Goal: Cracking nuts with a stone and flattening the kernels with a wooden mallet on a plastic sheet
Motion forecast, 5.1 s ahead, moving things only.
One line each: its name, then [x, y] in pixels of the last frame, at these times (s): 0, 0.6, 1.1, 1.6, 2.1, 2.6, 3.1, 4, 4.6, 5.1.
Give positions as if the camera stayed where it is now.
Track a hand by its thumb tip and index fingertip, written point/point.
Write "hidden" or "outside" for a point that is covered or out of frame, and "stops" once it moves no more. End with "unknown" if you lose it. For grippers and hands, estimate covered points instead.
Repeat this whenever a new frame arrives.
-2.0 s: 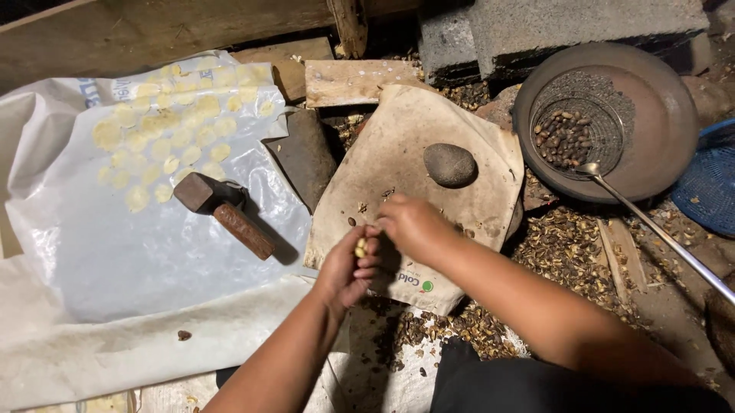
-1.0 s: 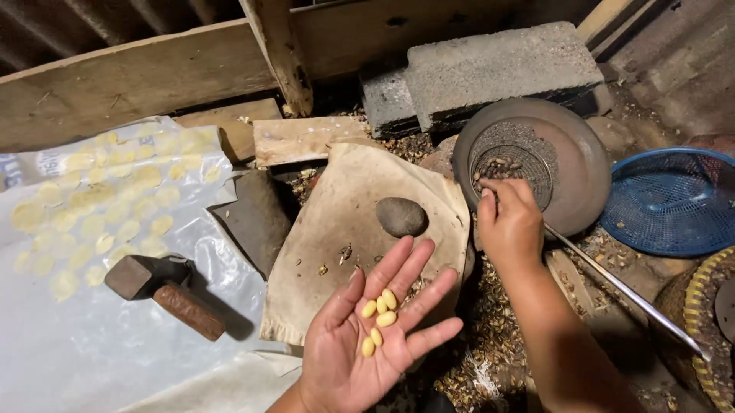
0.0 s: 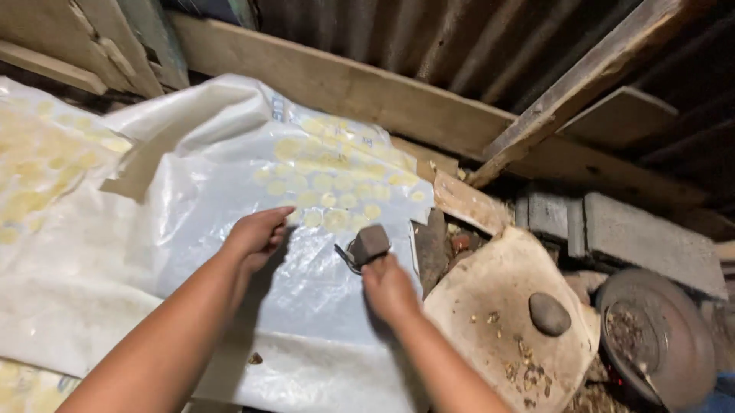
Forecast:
square-headed mallet with wooden handle: [370, 249] [476, 176] [419, 193] [414, 214] [405, 218] [425, 214] [396, 228] [413, 256] [420, 239] [445, 232]
left hand: [288, 210]/[288, 218] [396, 213]/[395, 209] [356, 215]/[353, 211] [379, 219]/[377, 212] [347, 218]/[350, 215] [375, 235]/[385, 228] [345, 227]/[344, 219] [357, 235]/[352, 226] [337, 224]/[336, 218] [380, 256]/[387, 230]
right hand: [365, 271]/[380, 273] [458, 188]/[448, 201] [411, 208]/[428, 217] [397, 230]/[412, 238] [398, 235]/[421, 236] [415, 230]/[441, 232] [391, 247]/[407, 252] [404, 275]/[421, 280] [410, 260]/[429, 266] [424, 253]/[439, 258]

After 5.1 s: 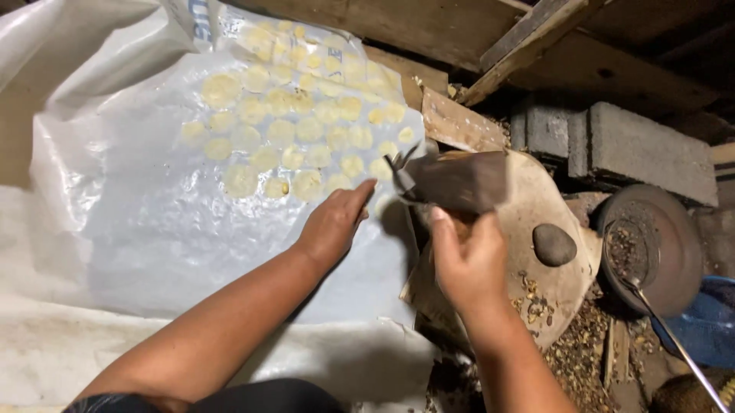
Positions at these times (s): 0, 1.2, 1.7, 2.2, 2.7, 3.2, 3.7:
square-headed mallet with wooden handle: [456, 186] [376, 197] [328, 209] [316, 188] [327, 202] [330, 199] [300, 227]
white plastic sheet with flattened kernels: [235, 195] [235, 195] [235, 195] [235, 195] [235, 195] [248, 187] [247, 150]
left hand: [368, 214]/[373, 181] [333, 221]/[334, 201] [274, 223]/[284, 195] [270, 223]/[281, 197] [268, 224]/[277, 200] [256, 188]/[230, 130] [239, 144]/[207, 79]
right hand: [428, 214]/[445, 217] [371, 223]/[397, 221] [345, 229]/[372, 222] [344, 209]/[372, 209] [352, 226]/[384, 218] [352, 237]/[373, 227] [320, 266]/[333, 244]

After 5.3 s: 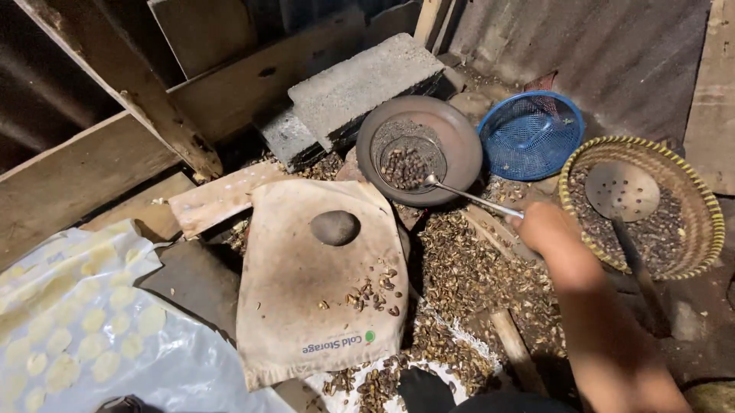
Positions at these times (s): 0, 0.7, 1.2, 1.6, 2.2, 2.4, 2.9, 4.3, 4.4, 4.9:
round grey stone: [334, 227] [334, 227] [334, 227] [334, 227] [328, 236] [345, 227] [359, 265] [336, 281] [333, 279] [325, 267]
handful of roasted nuts with yellow kernels: hidden hidden hidden [405, 165] [375, 205] [362, 224] [318, 283] [301, 308] stops
right hand: [506, 221]/[515, 221] [515, 210]/[511, 213] [401, 162]/[422, 155] [402, 170]/[406, 173] [329, 258]/[315, 233] [340, 244]/[331, 219] [356, 276]/[348, 249] [326, 291]/[318, 265] [331, 293]/[323, 269] [322, 278]/[318, 252]

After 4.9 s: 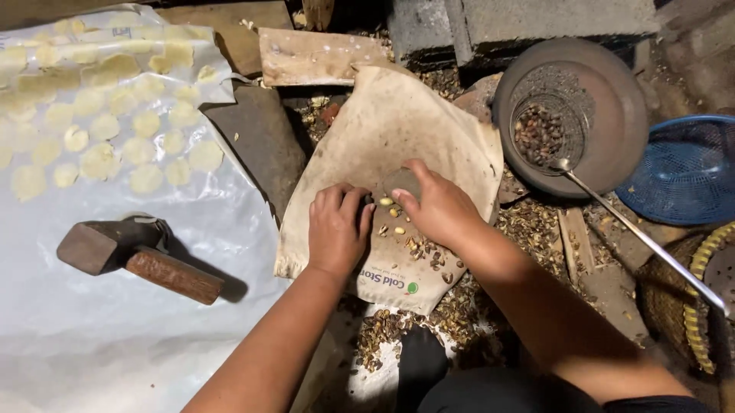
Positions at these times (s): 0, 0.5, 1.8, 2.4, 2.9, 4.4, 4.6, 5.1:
round grey stone: [403, 186] [415, 197] [394, 178] [385, 189] [385, 195] [413, 171] [376, 198] [374, 200]
left hand: [373, 206]/[369, 190] [383, 197]/[381, 182] [362, 206]/[358, 194] [369, 204]/[362, 187] [349, 203]/[346, 196] [351, 217]/[349, 203] [342, 220]/[340, 204] [341, 210]/[348, 194]
right hand: [400, 195]/[406, 166] [410, 207]/[416, 176] [391, 192]/[391, 161] [387, 205]/[386, 170] [383, 202]/[382, 172] [402, 184]/[408, 153] [373, 217]/[368, 183] [378, 209]/[381, 181]

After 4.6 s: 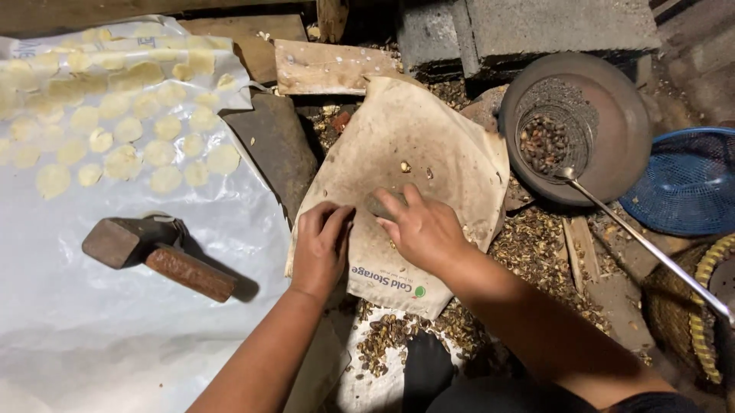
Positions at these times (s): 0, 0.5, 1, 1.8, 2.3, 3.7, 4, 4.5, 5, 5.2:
round grey stone: [388, 204] [387, 206] [369, 204] [458, 187] [466, 195] stops
handful of roasted nuts with yellow kernels: [401, 237] [401, 237] [401, 237] [401, 237] [401, 237] [401, 237] [401, 237] [401, 237] [401, 251] [382, 238]
left hand: [354, 225]/[353, 210] [353, 216]/[361, 201] [362, 221]/[345, 189] [375, 227]/[352, 188] [392, 239]/[384, 225] [411, 269]/[403, 298] [388, 252]/[386, 263] [369, 233]/[370, 229] [399, 257]/[397, 247] [385, 242]/[382, 237]
right hand: [385, 223]/[381, 190] [390, 215]/[393, 189] [372, 217]/[367, 184] [451, 214]/[447, 186] [402, 230]/[404, 234] [418, 181]/[417, 172] [448, 212]/[441, 201] [415, 247]/[408, 235] [448, 237]/[428, 226] [447, 226]/[428, 219]

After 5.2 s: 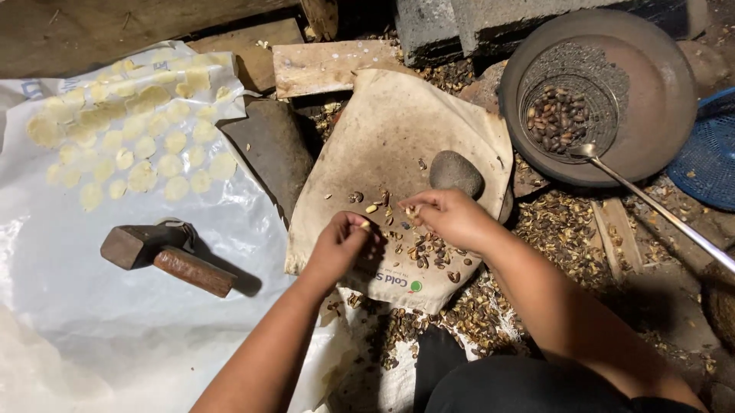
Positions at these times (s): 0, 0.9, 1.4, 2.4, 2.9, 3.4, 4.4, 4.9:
square-headed mallet with wooden handle: [158, 254] [158, 254] [149, 252] [100, 180] [114, 191] [99, 200] outside [35, 179]
handful of roasted nuts with yellow kernels: [365, 226] [307, 231] hidden hidden [15, 243] hidden hidden hidden
left hand: [368, 230]/[367, 226] [329, 194]/[342, 195] [38, 254]/[68, 241] [103, 242]/[86, 226] [96, 225]/[96, 222] [81, 235]/[83, 226] [111, 226]/[100, 219] [74, 247]/[63, 239]
right hand: [424, 211]/[408, 204] [417, 187]/[411, 160] [156, 272]/[181, 245] [100, 212]/[135, 197] [115, 211]/[145, 197] [104, 219]/[134, 204] outside/[25, 185] [47, 215]/[77, 195]

